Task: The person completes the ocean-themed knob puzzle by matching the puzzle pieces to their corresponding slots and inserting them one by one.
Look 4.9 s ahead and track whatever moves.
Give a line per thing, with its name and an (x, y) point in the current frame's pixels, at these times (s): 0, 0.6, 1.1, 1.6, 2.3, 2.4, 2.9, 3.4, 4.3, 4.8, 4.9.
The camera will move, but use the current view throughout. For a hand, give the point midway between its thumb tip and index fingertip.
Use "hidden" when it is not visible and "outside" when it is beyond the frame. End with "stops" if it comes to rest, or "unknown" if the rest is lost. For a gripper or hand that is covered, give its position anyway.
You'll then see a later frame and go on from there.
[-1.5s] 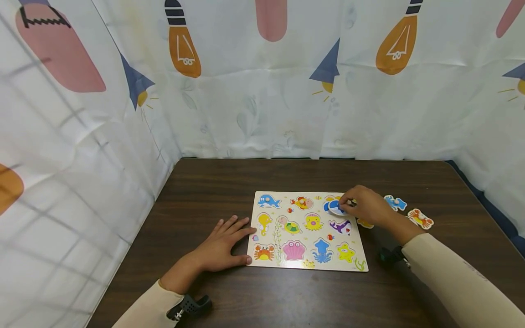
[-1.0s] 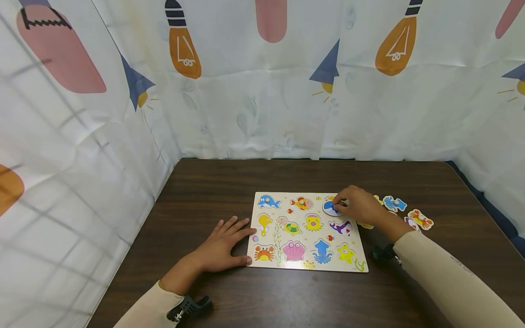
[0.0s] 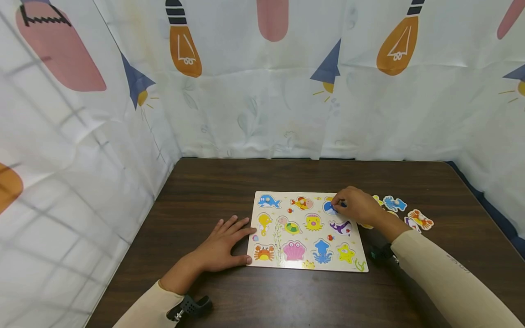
yellow seahorse puzzle piece: (367, 226) (367, 226) (367, 226) (367, 220) (372, 233) (372, 234) (375, 236) (372, 235) (347, 219) (331, 219) (328, 219)
right hand: (327, 210) (336, 213) (350, 218) (359, 223) (362, 224) (362, 225) (370, 240) (367, 240) (340, 224) (322, 222) (319, 223)

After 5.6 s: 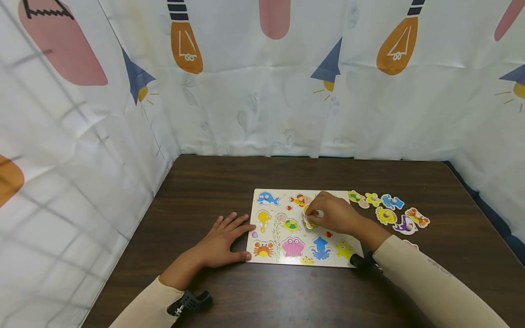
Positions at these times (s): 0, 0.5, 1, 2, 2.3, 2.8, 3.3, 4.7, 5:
yellow seahorse puzzle piece: (308, 218) (295, 218) (284, 219) (270, 221) (265, 222) stops
right hand: (300, 221) (287, 221) (275, 222) (259, 222) (255, 222) (251, 224) (253, 225) (300, 219) (312, 215)

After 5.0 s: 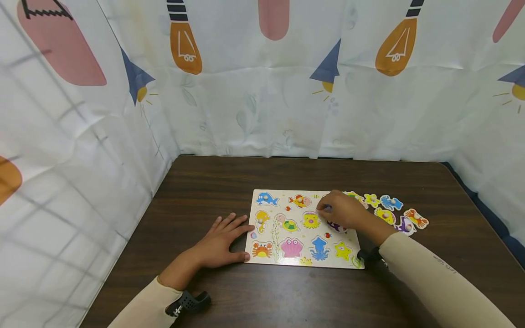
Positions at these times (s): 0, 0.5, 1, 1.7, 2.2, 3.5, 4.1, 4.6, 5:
green turtle puzzle piece: (357, 198) (357, 198) (358, 198) (355, 198) (358, 200) (355, 204) (345, 208) (333, 212) (325, 214)
right hand: (311, 216) (334, 208) (345, 201) (348, 199) (352, 200) (351, 207) (340, 213) (327, 218) (320, 220)

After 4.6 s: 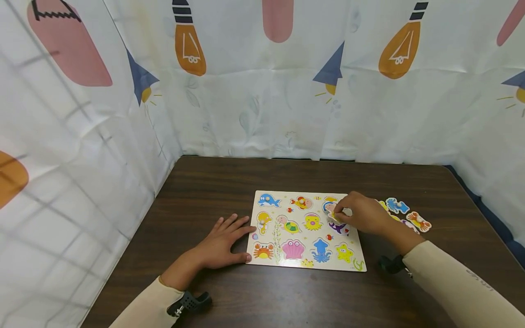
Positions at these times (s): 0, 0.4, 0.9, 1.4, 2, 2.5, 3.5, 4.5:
green turtle puzzle piece: (335, 214) (327, 216) (316, 217) (308, 220) (298, 222) (292, 224) stops
right hand: (329, 220) (322, 222) (312, 223) (304, 226) (294, 227) (287, 228) (279, 229) (295, 229)

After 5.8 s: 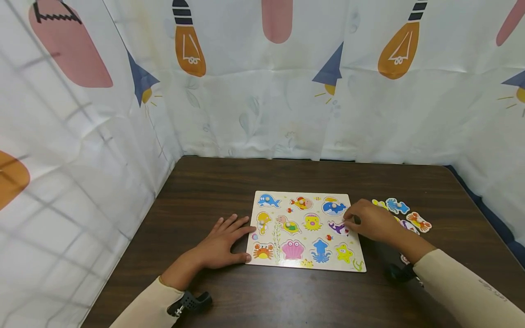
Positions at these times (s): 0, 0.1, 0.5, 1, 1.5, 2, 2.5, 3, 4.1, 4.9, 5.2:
round yellow sea creature puzzle piece: (389, 221) (389, 221) (389, 221) (389, 221) (387, 220) (388, 220) (382, 224) (376, 225) (351, 222) (334, 222) (329, 222)
right hand: (339, 226) (342, 226) (355, 224) (367, 225) (382, 224) (385, 225) (379, 228) (373, 229) (345, 226) (329, 226) (323, 227)

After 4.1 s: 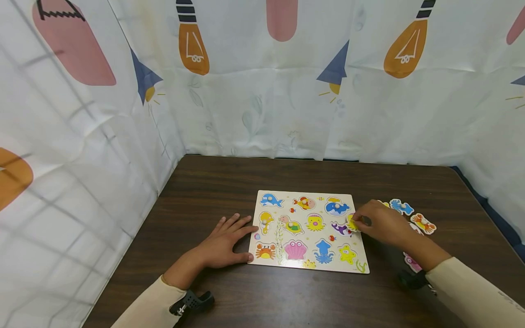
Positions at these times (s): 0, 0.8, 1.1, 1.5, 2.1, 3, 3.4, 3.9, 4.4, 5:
round yellow sea creature puzzle piece: (354, 223) (338, 223) (332, 223) (324, 223) (316, 222) stops
right hand: (349, 227) (332, 227) (326, 227) (319, 227) (310, 226) (306, 227) (311, 228) (329, 229) (343, 230) (370, 230)

